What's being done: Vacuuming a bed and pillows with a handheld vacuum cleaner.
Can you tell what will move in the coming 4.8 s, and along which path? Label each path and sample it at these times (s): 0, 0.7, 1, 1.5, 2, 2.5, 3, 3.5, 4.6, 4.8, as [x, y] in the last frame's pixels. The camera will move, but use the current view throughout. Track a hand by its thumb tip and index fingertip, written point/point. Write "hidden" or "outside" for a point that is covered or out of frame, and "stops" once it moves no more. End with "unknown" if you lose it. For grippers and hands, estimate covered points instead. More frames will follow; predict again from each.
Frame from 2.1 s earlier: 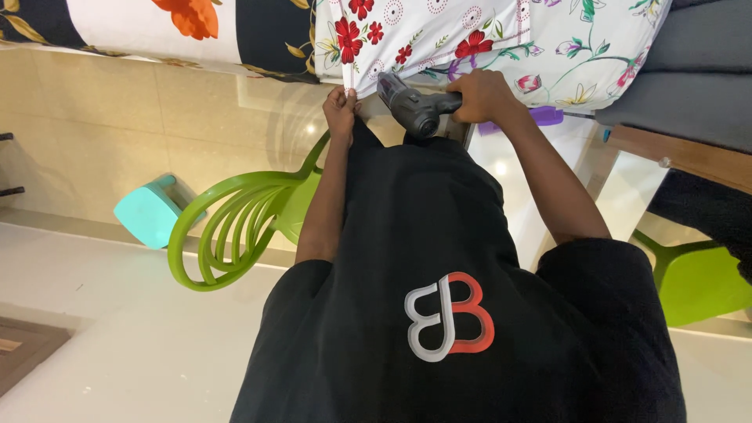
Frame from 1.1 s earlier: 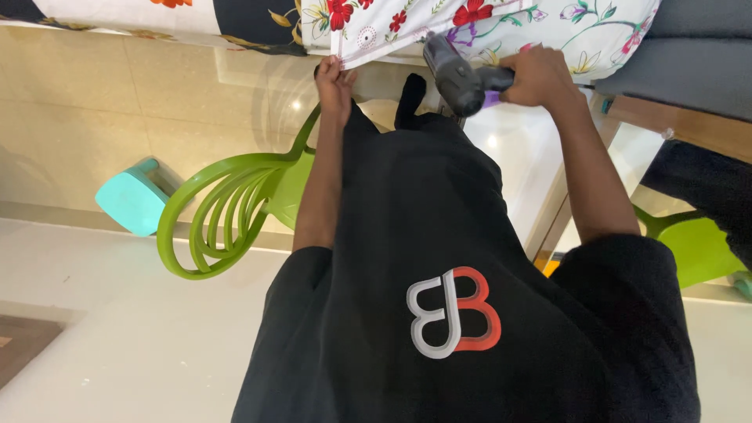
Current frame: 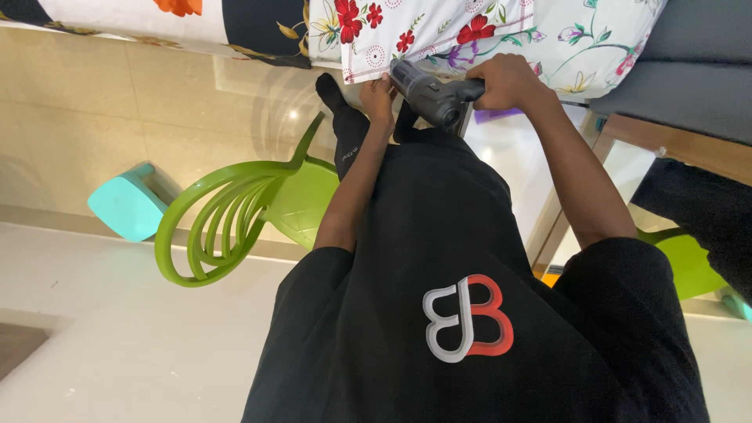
black handheld vacuum cleaner: [430, 98] [446, 98] [452, 96] [458, 92] [462, 91] [468, 85] [479, 82] [491, 80] [529, 75] [536, 76]
white pillow with red flowers: [425, 26] [426, 31] [428, 34] [428, 36] [427, 38] [425, 37] [414, 43] [416, 44] stops
left hand: [385, 74]/[386, 70] [388, 81]/[391, 81] [389, 84]/[392, 83] [388, 87]/[392, 87] [387, 87]/[392, 88] [386, 86]/[389, 88] stops
right hand: [480, 107]/[477, 91] [495, 109]/[488, 88] [500, 108]/[493, 87] [506, 105]/[499, 84] [511, 102]/[505, 81] [518, 100]/[512, 78] [526, 100]/[525, 80] [536, 104]/[535, 80] [557, 112]/[565, 96] [563, 115]/[572, 96]

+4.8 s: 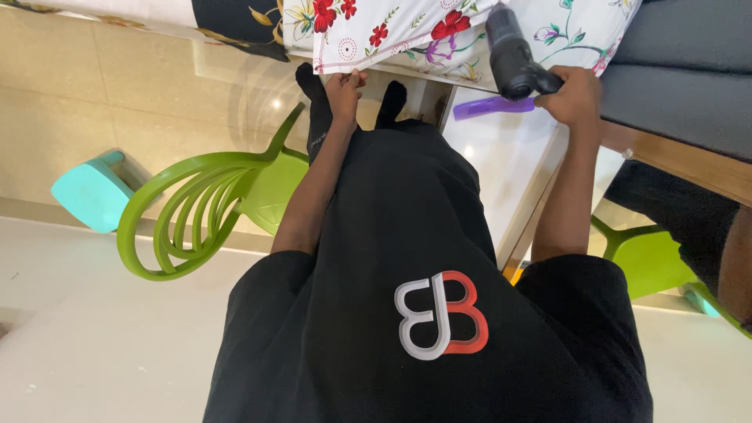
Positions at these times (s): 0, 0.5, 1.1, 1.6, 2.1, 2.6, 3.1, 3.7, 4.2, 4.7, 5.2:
black handheld vacuum cleaner: [511, 59] [454, 64] [468, 67] [472, 62] [478, 62] [491, 61] [503, 61] [517, 61] [459, 40] [444, 72] [437, 47]
white pillow with red flowers: [397, 21] [395, 19] [396, 25] [392, 26] [394, 22] [393, 25] [395, 22] [398, 22] [385, 13] [390, 17] [381, 1]
right hand: [537, 100]/[546, 81] [491, 98]/[492, 76] [507, 98]/[506, 74] [514, 93]/[513, 71] [519, 93]/[519, 73] [528, 95]/[531, 74] [532, 100]/[536, 80] [540, 105]/[548, 89] [472, 95]/[483, 77] [442, 123]/[445, 123] [427, 107]/[430, 107]

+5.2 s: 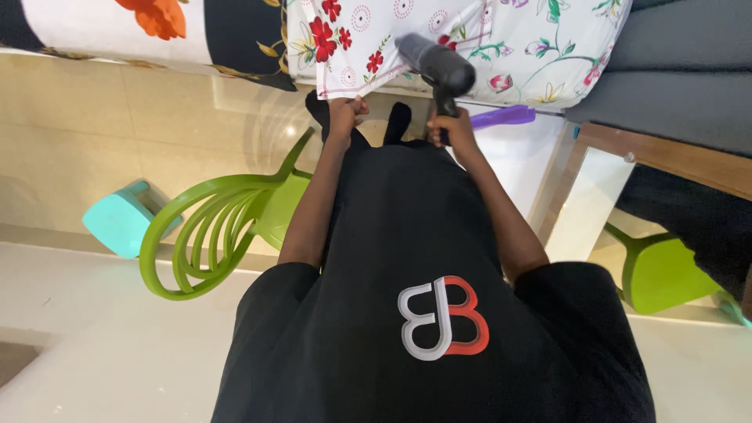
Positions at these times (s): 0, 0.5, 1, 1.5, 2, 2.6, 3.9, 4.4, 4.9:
black handheld vacuum cleaner: [442, 68] [426, 88] [359, 120] [437, 194] [552, 109] [579, 87] [642, 28] [621, 5] outside
white pillow with red flowers: [385, 31] outside outside outside outside outside outside stops
left hand: [361, 96]/[364, 103] [286, 63]/[253, 43] outside outside outside outside outside outside [221, 53]/[209, 44]
right hand: [436, 125]/[438, 124] [412, 136]/[416, 138] [326, 147]/[334, 145] [371, 181]/[386, 178] [485, 120]/[495, 116] [514, 101]/[528, 94] [571, 77]/[584, 63] [547, 55]/[567, 41] [528, 36]/[541, 12]

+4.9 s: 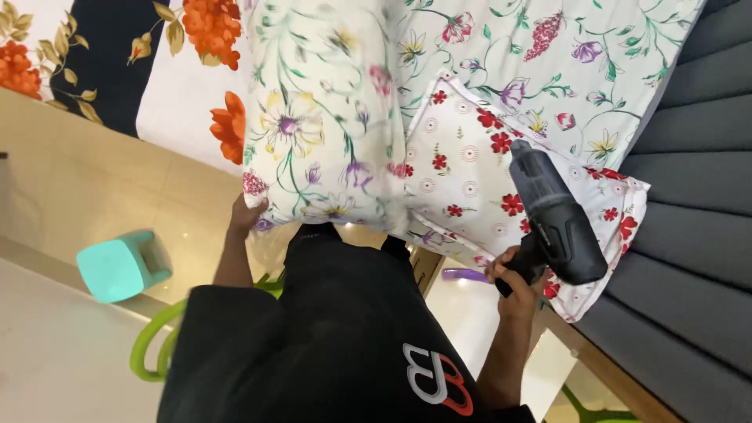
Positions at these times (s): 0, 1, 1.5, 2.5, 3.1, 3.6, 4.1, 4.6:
black handheld vacuum cleaner: [557, 223] [439, 59] [438, 85] [432, 120] [418, 143] [416, 154] [411, 170] [406, 188]
cream pillow with multicolored flowers: [323, 106] [363, 116] [368, 115] [355, 135] [346, 145] [351, 146] [346, 154] [344, 161]
left hand: [271, 196]/[264, 187] [361, 190]/[340, 137] [359, 188]/[334, 135] [354, 189]/[330, 136] [349, 190]/[325, 139] [345, 188]/[323, 139] stops
right hand: [502, 271]/[512, 258] [413, 95]/[414, 98] [413, 125]/[415, 128] [402, 151]/[406, 154] [391, 176]/[394, 179] [386, 189]/[390, 191] [382, 206]/[385, 207] [377, 222]/[381, 223]

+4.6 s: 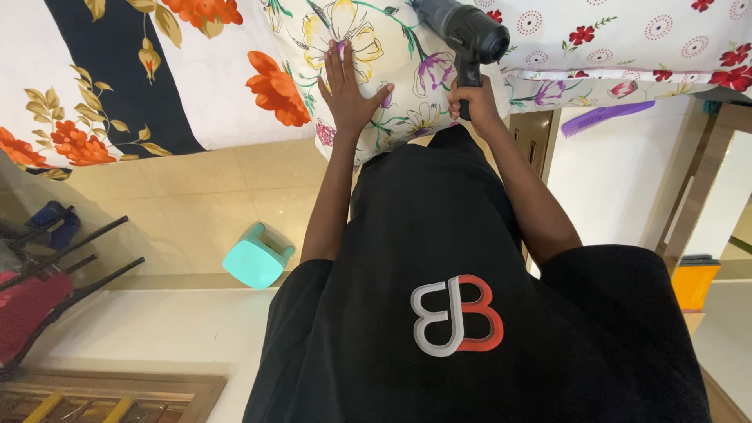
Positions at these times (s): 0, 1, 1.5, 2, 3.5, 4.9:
black handheld vacuum cleaner: [469, 31] [475, 46] [480, 60] [495, 95] [468, 111] [507, 101]
cream pillow with multicolored flowers: [382, 47] [377, 47] [375, 46] [374, 52] [376, 46] outside
left hand: [395, 85]/[345, 43] [394, 85]/[346, 42] [394, 85]/[345, 43] [394, 87]/[346, 46] [390, 107]/[346, 46] [356, 122]/[337, 118]
right hand: [451, 94]/[457, 92] [462, 106]/[468, 105] [470, 117]/[477, 118] [486, 148]/[491, 146] [465, 157]/[473, 151] [485, 144]/[486, 150]

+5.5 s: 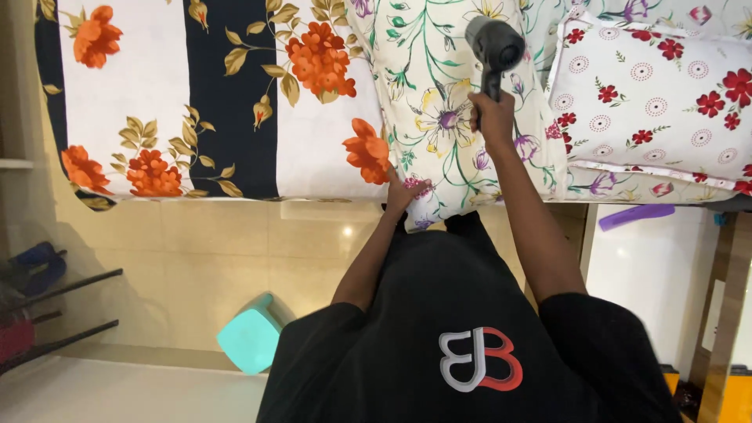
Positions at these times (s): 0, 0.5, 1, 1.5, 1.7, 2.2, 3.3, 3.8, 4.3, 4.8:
black handheld vacuum cleaner: [495, 45] [464, 129] [457, 196] [456, 77] [471, 22] [457, 119] outside [435, 110] [442, 167] [473, 99]
cream pillow with multicolored flowers: [458, 94] [455, 89] [453, 89] [454, 81] [463, 69] [465, 68] [467, 74] [481, 75] [492, 108] [488, 118]
left hand: [427, 183]/[401, 163] [427, 186]/[397, 149] [422, 191]/[395, 151] [415, 178]/[406, 162] [424, 174]/[412, 161] [423, 180]/[413, 168] [438, 188]/[418, 171] [437, 188]/[423, 175] [428, 181]/[415, 163] [463, 179]/[445, 135]
right hand: [472, 95]/[476, 107] [451, 173]/[457, 183] [455, 234]/[466, 243] [461, 116]/[476, 125] [454, 66]/[459, 80] [453, 158]/[463, 164] [459, 71]/[481, 28] [434, 165]/[438, 156] [448, 215]/[462, 212] [462, 158]/[476, 161]

